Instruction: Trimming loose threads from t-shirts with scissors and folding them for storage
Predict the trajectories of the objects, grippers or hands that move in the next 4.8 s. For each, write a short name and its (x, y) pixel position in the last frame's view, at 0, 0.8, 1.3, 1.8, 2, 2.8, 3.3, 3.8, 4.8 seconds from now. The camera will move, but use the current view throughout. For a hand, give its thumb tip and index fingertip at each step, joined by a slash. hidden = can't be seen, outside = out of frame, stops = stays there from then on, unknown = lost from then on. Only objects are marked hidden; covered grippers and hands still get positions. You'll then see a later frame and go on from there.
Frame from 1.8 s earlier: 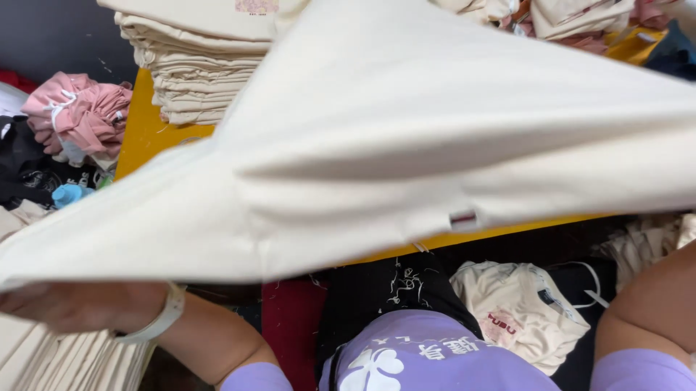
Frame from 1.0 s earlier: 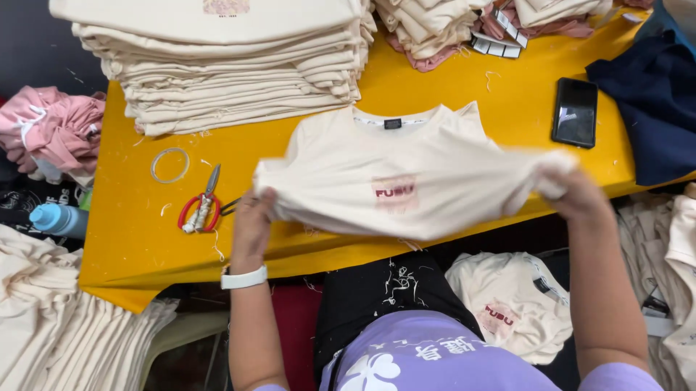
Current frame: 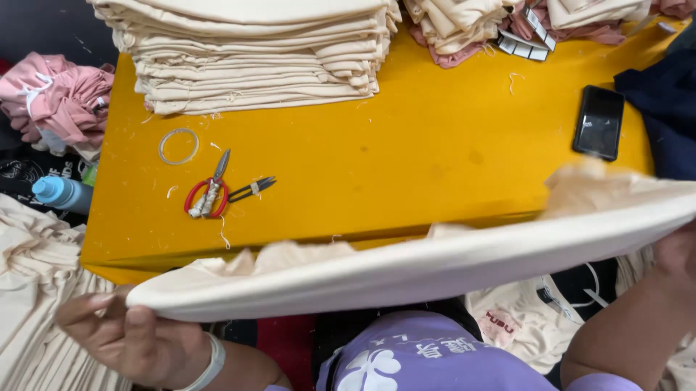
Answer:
cream FUBU t-shirt: (413, 266) (390, 155) (395, 155) (397, 158) (396, 160) (393, 182) (404, 175) (425, 102) (419, 181)
left hand: (140, 306)/(102, 307) (333, 150)/(322, 124) (272, 227)/(261, 231) (280, 237)/(263, 232) (274, 238)/(264, 228) (274, 129)/(265, 131) (207, 95)/(168, 92) (215, 165)/(203, 155) (278, 241)/(277, 239)
right hand: (664, 177)/(670, 153) (414, 149)/(411, 126) (461, 197)/(457, 180) (518, 213)/(533, 201) (520, 201)/(535, 200) (497, 122)/(505, 122) (611, 66)/(625, 62) (639, 122)/(649, 126) (577, 226)/(569, 230)

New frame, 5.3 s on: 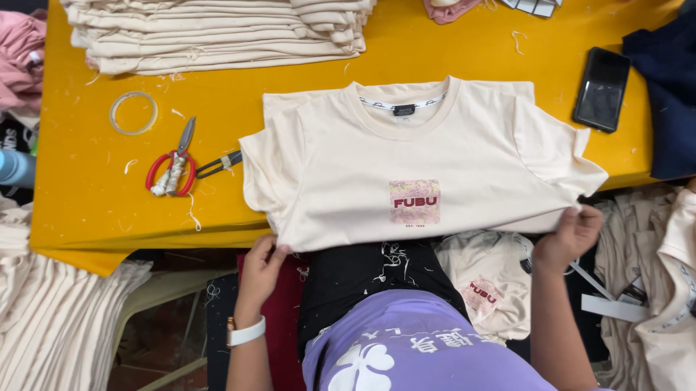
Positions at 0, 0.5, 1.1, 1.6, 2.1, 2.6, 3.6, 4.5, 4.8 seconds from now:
cream FUBU t-shirt: (413, 168) outside (357, 122) outside outside outside outside stops
cream FUBU t-shirt: (489, 282) (489, 282) (489, 282) (489, 282) hidden hidden (493, 275) (348, 169) (434, 10)
left hand: (286, 246)/(287, 248) outside outside outside outside outside (364, 191)/(378, 178) (191, 26)/(193, 53) outside
right hand: (575, 208)/(578, 213) (663, 52)/(646, 26) outside outside outside outside (500, 272)/(492, 275) (563, 185)/(542, 154) outside

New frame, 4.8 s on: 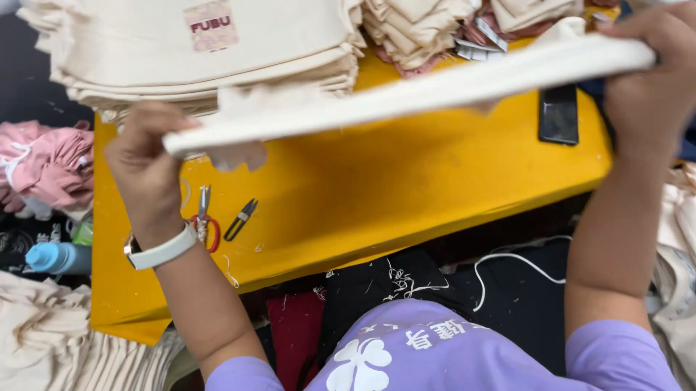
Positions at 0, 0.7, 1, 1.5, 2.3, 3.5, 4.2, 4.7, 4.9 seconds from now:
cream FUBU t-shirt: (408, 96) (384, 195) (391, 188) stops
black thread snips: (240, 219) (240, 219) (240, 219) (240, 219) (235, 200) (341, 178) (342, 180) (345, 186) (347, 196)
left hand: (194, 133)/(190, 129) (276, 177)/(282, 171) (289, 138)/(292, 130) (278, 154)/(281, 142) (237, 211)/(227, 209) (346, 182)/(338, 176) (347, 184)/(339, 177) (352, 189)/(345, 184) (357, 198)/(351, 193)
right hand: (608, 36)/(606, 33) (383, 161)/(375, 143) (329, 139)/(329, 102) (353, 172)/(362, 124) (361, 185)/(366, 163) (360, 195)/(365, 167) (358, 189)/(361, 162) (366, 180)/(360, 170) (364, 179)/(357, 171)

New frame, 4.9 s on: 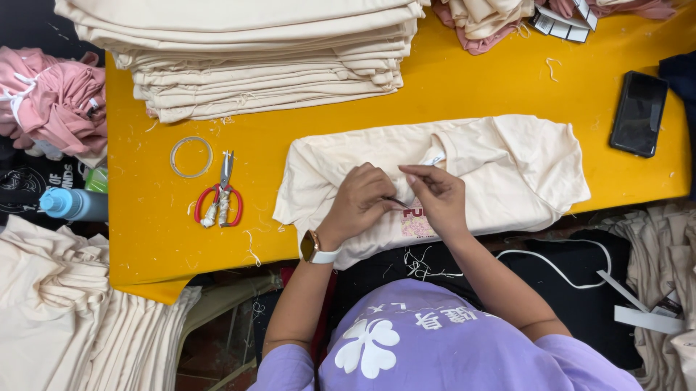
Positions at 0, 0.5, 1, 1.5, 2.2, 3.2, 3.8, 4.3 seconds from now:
black thread snips: (394, 201) (375, 182) (386, 184) (385, 183) (387, 186) stops
left hand: (404, 204)/(397, 196) (384, 177)/(383, 172) (390, 188)/(381, 179) (390, 187)/(380, 179) (393, 191)/(382, 181) (396, 195)/(396, 179) (389, 192)/(380, 180) (389, 193)/(379, 184)

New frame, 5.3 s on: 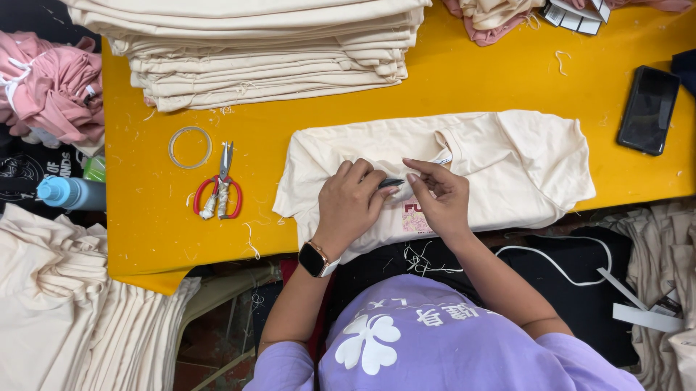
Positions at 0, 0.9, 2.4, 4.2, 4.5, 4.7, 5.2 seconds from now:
cream FUBU t-shirt: (435, 182) (433, 182) (344, 160) (436, 175) (435, 180) (430, 182) (436, 180)
black thread snips: (388, 182) (389, 186) (393, 178) (225, 172) stops
left hand: (394, 187)/(383, 180) (394, 192)/(383, 184) (390, 180)/(397, 167) (369, 135)/(369, 124) (405, 118)/(383, 118) (398, 130)/(380, 125) (367, 227)/(371, 219)
right hand: (410, 176)/(407, 160) (408, 176)/(404, 164) (414, 205)/(395, 149) unknown

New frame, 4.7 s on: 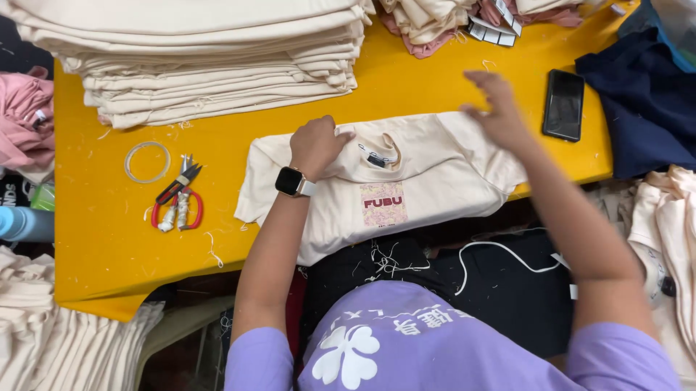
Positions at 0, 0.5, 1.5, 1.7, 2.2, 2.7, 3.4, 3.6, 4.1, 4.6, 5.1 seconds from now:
black thread snips: (178, 185) (178, 185) (178, 185) (178, 185) (178, 185) (178, 185) (178, 185) (178, 185) (178, 185) (178, 185) (197, 169)
left hand: (347, 135)/(331, 132) (325, 228)/(328, 220) (389, 230)/(376, 206) (382, 226)/(375, 207) (381, 224)/(375, 206) (376, 222)/(375, 207) (325, 193)/(331, 195) (320, 181)/(326, 192) (308, 179)/(325, 203) (280, 186)/(272, 174) (209, 172)/(194, 170)
right hand: (468, 109)/(470, 70) (515, 179)/(503, 175) (444, 216)/(457, 211) (476, 199)/(484, 191) (495, 171)/(497, 173) (472, 204)/(479, 198) (475, 173)/(472, 161) (475, 168)/(472, 162) (456, 193)/(457, 176) (435, 201)/(438, 178) (344, 211)/(339, 200)

